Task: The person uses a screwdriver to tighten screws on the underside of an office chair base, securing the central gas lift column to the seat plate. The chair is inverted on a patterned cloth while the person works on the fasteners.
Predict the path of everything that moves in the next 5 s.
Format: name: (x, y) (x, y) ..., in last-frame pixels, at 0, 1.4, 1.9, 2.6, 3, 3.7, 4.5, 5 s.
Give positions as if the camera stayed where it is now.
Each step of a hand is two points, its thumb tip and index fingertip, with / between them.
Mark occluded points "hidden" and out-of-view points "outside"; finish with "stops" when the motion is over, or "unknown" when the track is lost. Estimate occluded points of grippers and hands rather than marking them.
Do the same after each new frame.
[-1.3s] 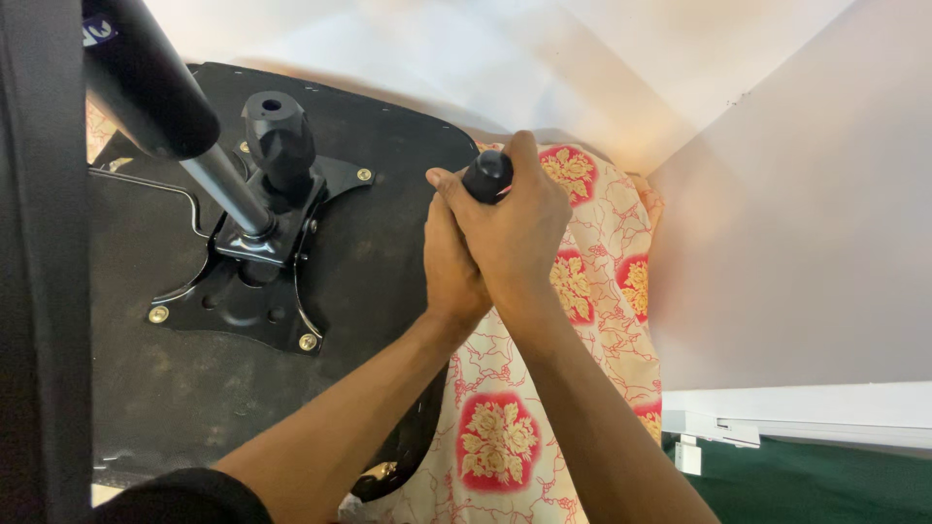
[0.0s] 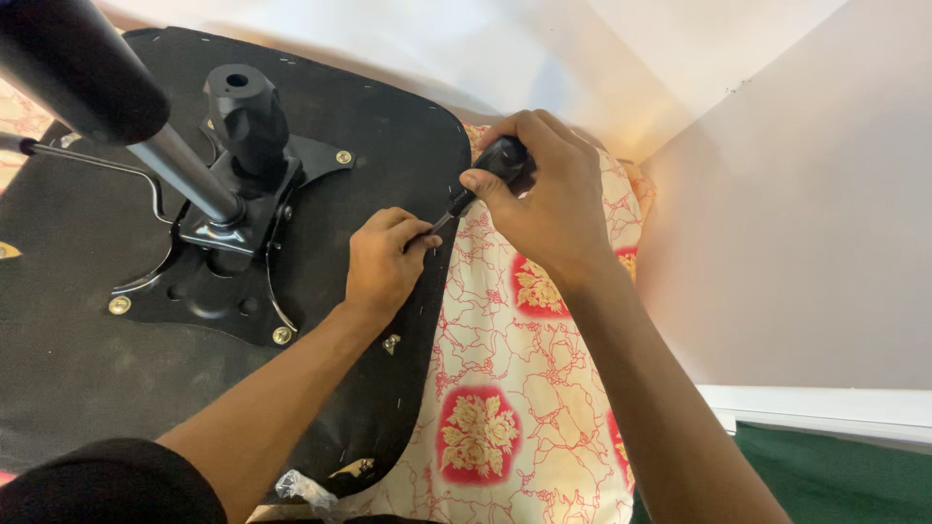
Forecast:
black-handled screwdriver: (472, 192) (436, 195) (459, 201) (453, 199) (448, 194) (493, 194) (509, 329) (460, 359)
left hand: (435, 235)/(428, 227) (438, 236)/(420, 198) (478, 206)/(461, 197) (475, 212)/(459, 224) (415, 250)/(404, 234) (416, 245)/(416, 240) (403, 270)/(398, 260) (400, 362)/(404, 341)
right hand: (462, 176)/(490, 146) (418, 145)/(426, 170) (465, 144)/(464, 171) (464, 100)/(483, 175) (482, 83)/(481, 158) (537, 148)/(546, 147) (554, 289)/(563, 279) (477, 321)/(485, 313)

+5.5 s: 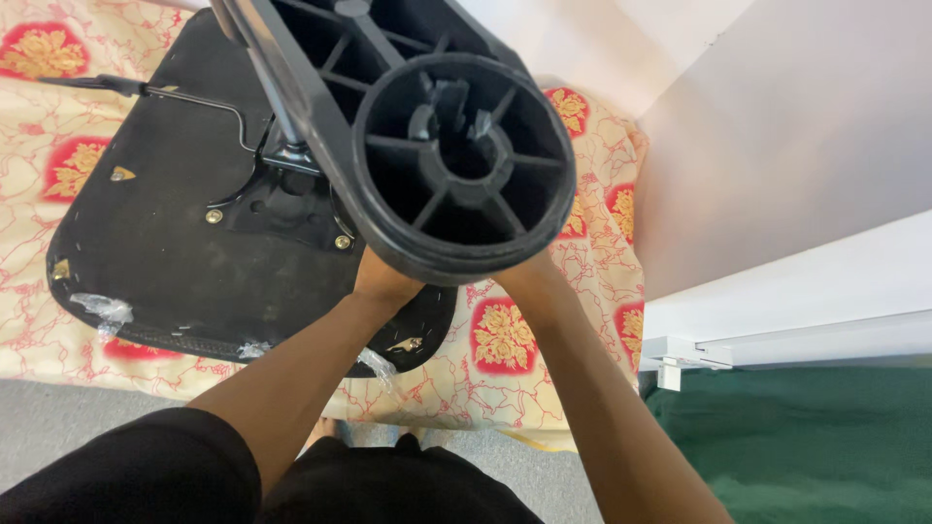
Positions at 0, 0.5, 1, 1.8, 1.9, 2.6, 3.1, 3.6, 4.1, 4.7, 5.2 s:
black-handled screwdriver: (456, 205) (445, 209) (434, 212) (446, 213) (447, 212) (324, 211) (219, 216) (141, 188) (2, 181) outside outside
left hand: (443, 249)/(438, 232) (426, 244)/(433, 235) (436, 240)/(435, 232) (439, 239)/(444, 228) (437, 236)/(439, 226) (344, 251)/(348, 236) (256, 255)/(258, 247) (202, 259)/(207, 250) (109, 233)/(116, 221) (82, 262)/(85, 243) (85, 263)/(84, 253)
right hand: (455, 191)/(457, 160) (484, 212)/(489, 189) (510, 218)/(516, 201) (464, 185)/(480, 178) (463, 195)/(480, 192) (326, 215)/(339, 158) (215, 215)/(231, 172) (134, 184)/(155, 136) (12, 180)/(14, 147) outside outside

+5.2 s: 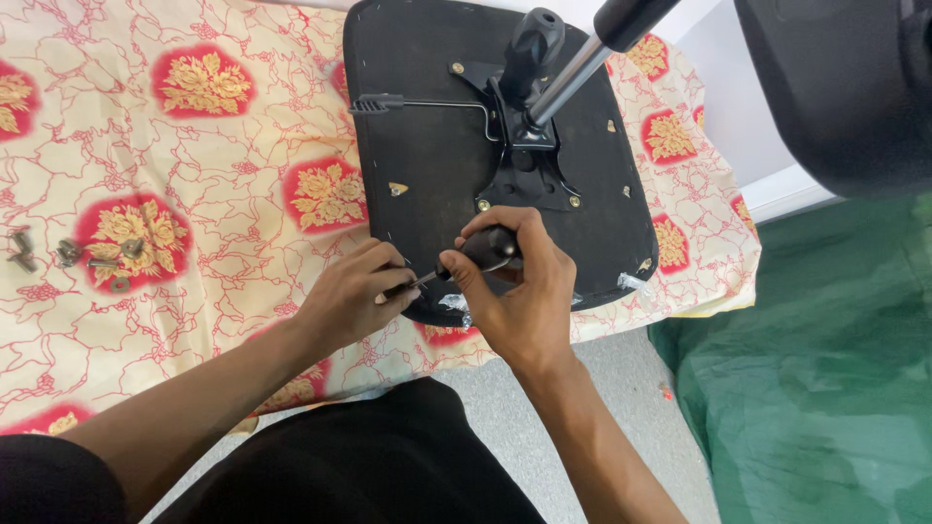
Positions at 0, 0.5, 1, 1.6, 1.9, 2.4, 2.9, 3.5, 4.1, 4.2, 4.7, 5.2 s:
black-handled screwdriver: (463, 259) (433, 254) (436, 268) (446, 266) (428, 208) (409, 168) (401, 159) (369, 164) (393, 158) (390, 158) (403, 174) (417, 181)
left hand: (413, 295)/(411, 285) (411, 288)/(405, 283) (411, 291)/(408, 287) (406, 286)/(405, 279) (397, 245)/(391, 237) (385, 197)/(386, 193) (396, 198)/(385, 188) (376, 201)/(379, 197) (388, 198)/(381, 185) (390, 198)/(383, 190) (388, 201)/(389, 196) (384, 202)/(389, 197)
right hand: (443, 253)/(477, 227) (450, 273)/(429, 250) (453, 276)/(432, 262) (443, 247)/(456, 239) (425, 211)/(440, 155) (421, 171)/(428, 136) (403, 145)/(430, 129) (411, 178)/(381, 144) (414, 167)/(421, 153) (407, 165)/(419, 151) (414, 174)/(429, 149) (441, 199)/(433, 173)

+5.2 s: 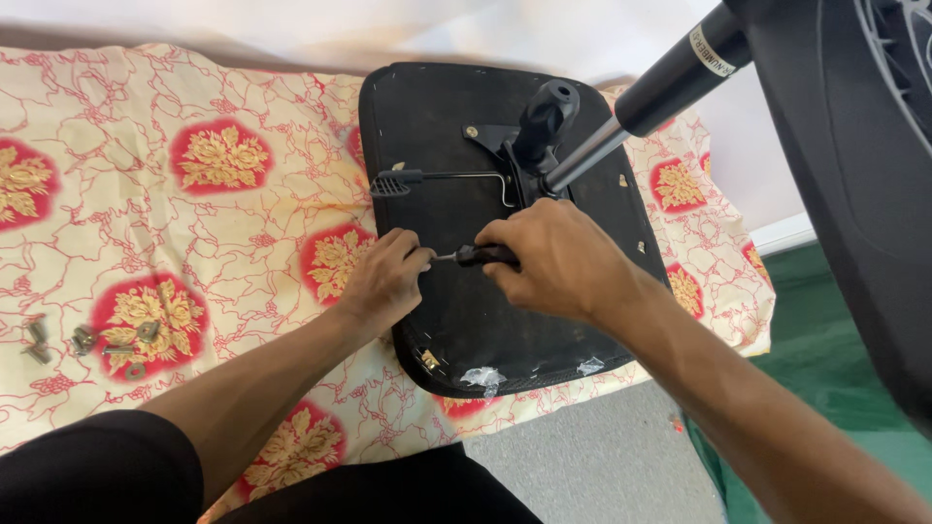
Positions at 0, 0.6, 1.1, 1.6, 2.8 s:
black-handled screwdriver: (475, 255) (503, 257) stops
left hand: (424, 265)/(429, 260) (429, 262)/(419, 237) (417, 242)/(412, 227) (494, 272)/(468, 226) (522, 294)/(508, 290)
right hand: (495, 269)/(485, 245) (532, 268)/(530, 246) (506, 302)/(524, 270) (514, 279)/(527, 240) (634, 288)/(627, 271)

